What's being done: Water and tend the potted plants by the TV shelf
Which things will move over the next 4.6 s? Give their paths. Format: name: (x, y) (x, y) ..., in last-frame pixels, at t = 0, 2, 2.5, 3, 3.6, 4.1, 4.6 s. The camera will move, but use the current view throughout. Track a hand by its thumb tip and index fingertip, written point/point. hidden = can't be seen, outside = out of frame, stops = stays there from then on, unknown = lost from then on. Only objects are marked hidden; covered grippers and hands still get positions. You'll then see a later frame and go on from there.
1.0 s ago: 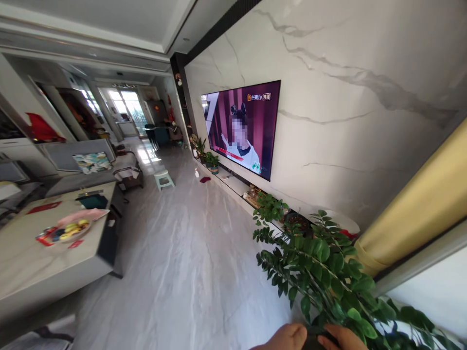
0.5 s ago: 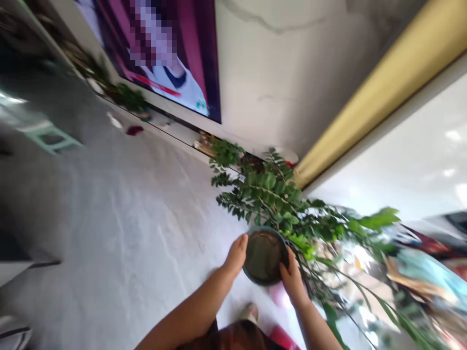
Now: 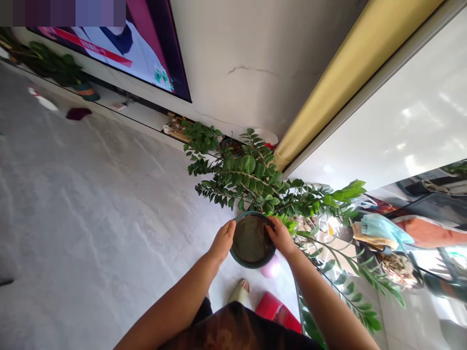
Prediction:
right hand: (267, 226)/(264, 220) (264, 217)/(262, 224) (252, 245)/(255, 227) (240, 264)/(236, 243) (250, 259)/(246, 240) (254, 257)/(251, 238) (235, 262)/(234, 239)

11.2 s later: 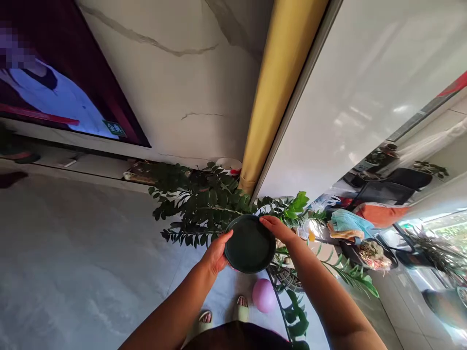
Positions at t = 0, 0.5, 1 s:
round dark green plant saucer: (267, 260) (240, 224) (247, 225)

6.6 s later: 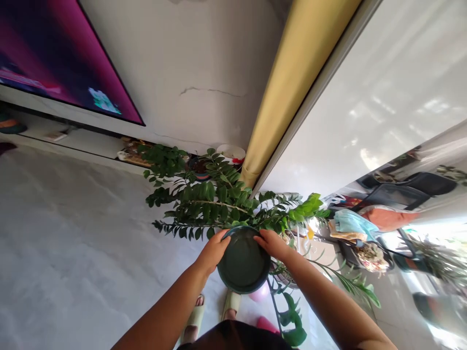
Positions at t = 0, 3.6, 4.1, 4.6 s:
round dark green plant saucer: (243, 260) hidden (222, 229) (221, 231)
right hand: (253, 237)/(261, 243) (306, 210)/(305, 197) (307, 210)/(303, 197) (312, 212)/(306, 196)

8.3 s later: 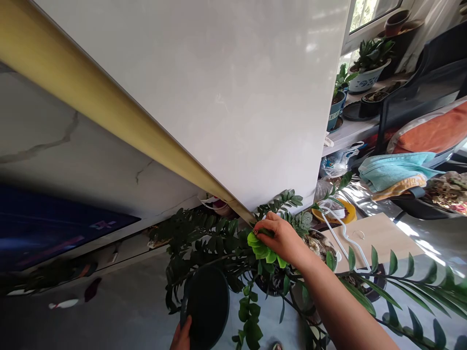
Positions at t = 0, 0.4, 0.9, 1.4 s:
right hand: (260, 235)/(254, 234) (263, 231)/(256, 230) (265, 227)/(259, 226) (278, 237)/(272, 230)

